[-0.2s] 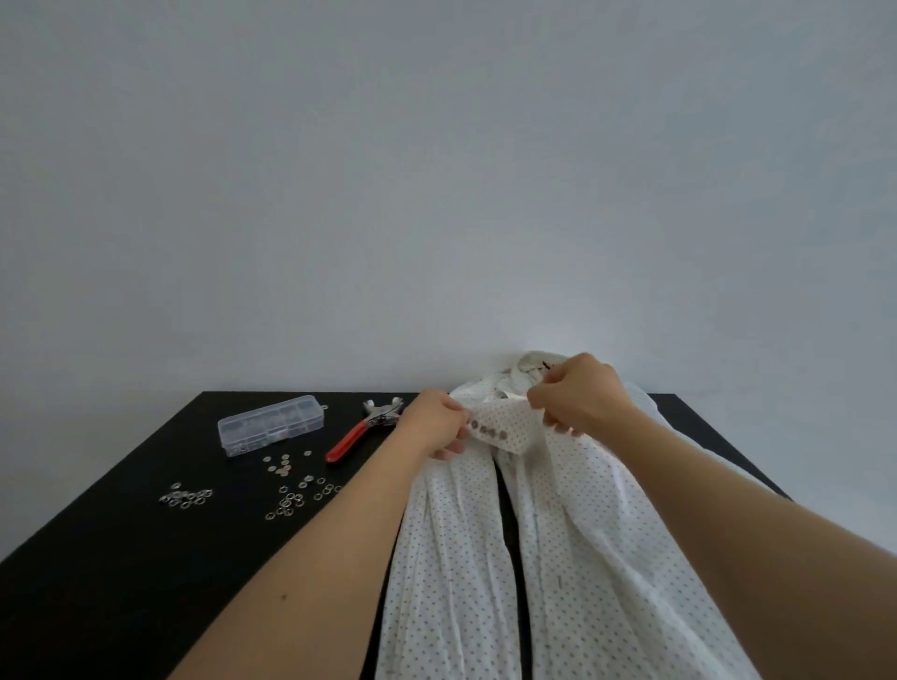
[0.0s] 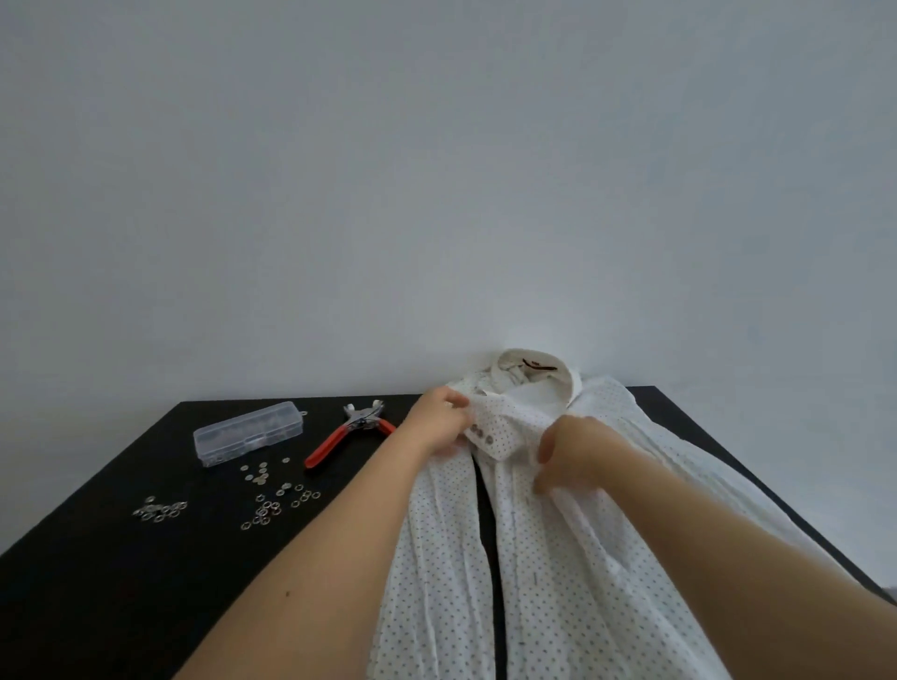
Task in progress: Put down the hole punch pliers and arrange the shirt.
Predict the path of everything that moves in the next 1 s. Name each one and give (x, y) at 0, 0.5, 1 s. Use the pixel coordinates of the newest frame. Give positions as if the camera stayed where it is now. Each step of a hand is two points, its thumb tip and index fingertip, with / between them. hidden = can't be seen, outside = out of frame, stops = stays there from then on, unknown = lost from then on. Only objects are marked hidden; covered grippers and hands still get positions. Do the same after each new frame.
white polka-dot shirt: (544, 522) (558, 518) (562, 515)
left hand: (471, 411)/(470, 401) (484, 408)/(483, 377) (489, 409)/(493, 375)
right hand: (537, 485)/(545, 466) (578, 451)/(567, 443) (534, 494)/(506, 477)

